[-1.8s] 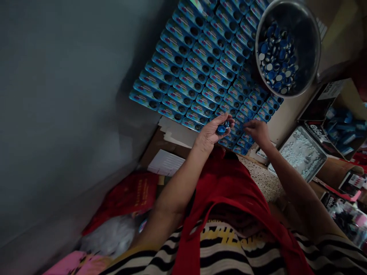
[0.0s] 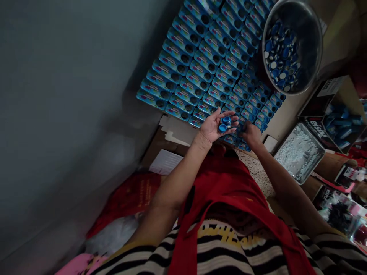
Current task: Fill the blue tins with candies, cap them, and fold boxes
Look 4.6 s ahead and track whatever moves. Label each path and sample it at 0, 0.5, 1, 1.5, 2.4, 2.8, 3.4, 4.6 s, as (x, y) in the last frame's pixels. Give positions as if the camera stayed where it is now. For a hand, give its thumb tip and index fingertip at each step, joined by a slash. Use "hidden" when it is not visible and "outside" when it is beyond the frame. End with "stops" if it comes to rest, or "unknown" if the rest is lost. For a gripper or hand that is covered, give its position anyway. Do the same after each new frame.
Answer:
handful of round blue caps: (225, 124) (228, 131) (219, 131) (223, 130) (220, 117) (223, 109) (225, 117) (220, 115)
left hand: (220, 110)/(234, 112) (225, 114)/(238, 116) (217, 117)/(227, 118) (219, 115)/(230, 114) (217, 104)/(225, 102) (212, 94)/(227, 91) (215, 99)/(231, 100) (213, 98)/(225, 98)
right hand: (241, 135)/(243, 130) (233, 124)/(231, 123) (240, 143)/(238, 142) (237, 140)/(240, 136) (246, 110)/(243, 108) (242, 103)/(244, 98) (232, 106)/(229, 106) (234, 109)/(230, 106)

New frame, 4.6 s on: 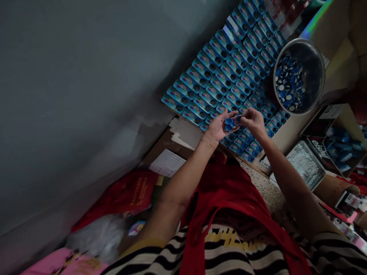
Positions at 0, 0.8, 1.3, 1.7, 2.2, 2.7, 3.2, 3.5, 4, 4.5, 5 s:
handful of round blue caps: (229, 124) (225, 123) (218, 127) (218, 126) (221, 127) (216, 127) (217, 129) (220, 133) (208, 131) (216, 136) (222, 125)
left hand: (226, 108)/(236, 109) (219, 109)/(232, 111) (214, 111)/(226, 111) (209, 108)/(224, 108) (216, 111)/(230, 111) (207, 110)/(219, 110) (210, 116)/(222, 115) (213, 119)/(225, 117) (199, 116)/(211, 114) (218, 129)/(223, 120) (225, 115)/(232, 110)
right hand: (243, 120)/(239, 117) (237, 118)/(237, 115) (240, 130)/(238, 130) (237, 128)/(240, 123) (228, 123)/(226, 121) (235, 135)/(234, 133) (232, 131)/(235, 129) (228, 134)/(227, 131) (230, 139)/(231, 136) (224, 138)/(218, 132) (241, 115)/(238, 113)

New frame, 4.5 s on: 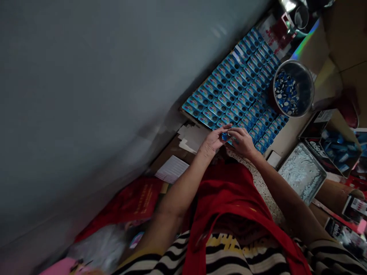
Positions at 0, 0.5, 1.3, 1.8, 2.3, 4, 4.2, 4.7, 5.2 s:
handful of round blue caps: (225, 137) (231, 127) (225, 113) (215, 113) (219, 117) hidden hidden hidden hidden
handful of round blue caps: hidden hidden hidden hidden hidden hidden (281, 96) (289, 84) (213, 113)
left hand: (227, 130)/(231, 123) (233, 118)/(238, 114) (224, 103)/(230, 99) (216, 104)/(220, 101) (219, 104)/(228, 105) unknown
right hand: (233, 138)/(227, 133) (246, 118)/(243, 117) (235, 111)/(235, 109) (242, 116)/(240, 116) (240, 113)/(240, 109) unknown

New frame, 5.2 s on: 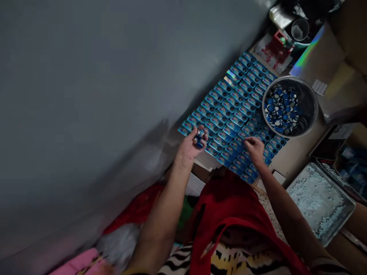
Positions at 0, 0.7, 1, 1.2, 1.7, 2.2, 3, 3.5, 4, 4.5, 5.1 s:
handful of round blue caps: (200, 137) (201, 152) (207, 153) (211, 154) (223, 163) (202, 159) (205, 157) (196, 159) (202, 155) (218, 143) (211, 140)
left hand: (199, 125)/(202, 127) (200, 142)/(205, 141) (206, 142)/(210, 144) (210, 143)/(214, 146) (221, 152)/(224, 154) (202, 154)/(205, 150) (201, 151)/(202, 148) (193, 154)/(196, 150) (195, 144)/(197, 149) (218, 132)/(217, 134) (211, 131)/(212, 132)
right hand: (247, 140)/(246, 139) (227, 142)/(228, 140) (227, 141)/(228, 136) (223, 142)/(220, 138) (227, 145)/(224, 143) (221, 143)/(222, 140) (212, 151)/(211, 148) (216, 148)/(218, 144) (199, 150)/(198, 150) (222, 137)/(219, 139) (225, 124)/(224, 122)

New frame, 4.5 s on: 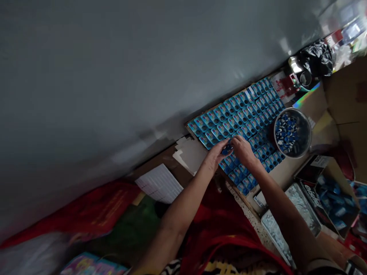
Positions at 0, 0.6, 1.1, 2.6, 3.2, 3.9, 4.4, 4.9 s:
handful of round blue caps: (227, 149) (221, 145) (215, 140) (215, 143) (200, 135) (198, 154) (200, 149) (206, 150)
left hand: (230, 139)/(228, 140) (224, 136)/(224, 137) (217, 132)/(220, 129) (216, 134)/(218, 132) (195, 129)/(199, 127) (198, 147)/(201, 143) (202, 143)/(201, 142) (213, 145)/(210, 145)
right hand: (233, 144)/(229, 145) (237, 133)/(236, 131) (238, 126)/(239, 121) (222, 140)/(219, 137) (228, 133)/(229, 129) (228, 141)/(224, 140) (222, 134)/(224, 132) (212, 143)/(212, 142)

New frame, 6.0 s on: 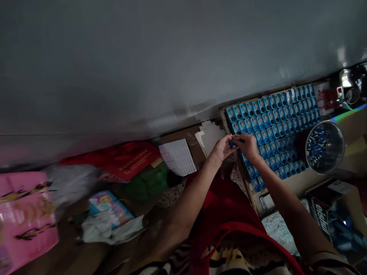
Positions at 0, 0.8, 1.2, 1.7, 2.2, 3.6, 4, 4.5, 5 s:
handful of round blue caps: (232, 143) (227, 135) (232, 132) (240, 127) (245, 118) hidden (232, 123) hidden hidden
left hand: (231, 135)/(237, 134) (222, 126)/(230, 127) (229, 130)/(236, 131) (241, 126)/(245, 122) (250, 115)/(245, 115) (248, 120)/(246, 120) (232, 116)/(234, 114) (239, 121)/(240, 111) (210, 117)/(207, 114)
right hand: (233, 140)/(233, 141) (239, 132)/(241, 126) (230, 140)/(227, 141) (267, 119)/(266, 118) (262, 112)/(264, 108) unknown

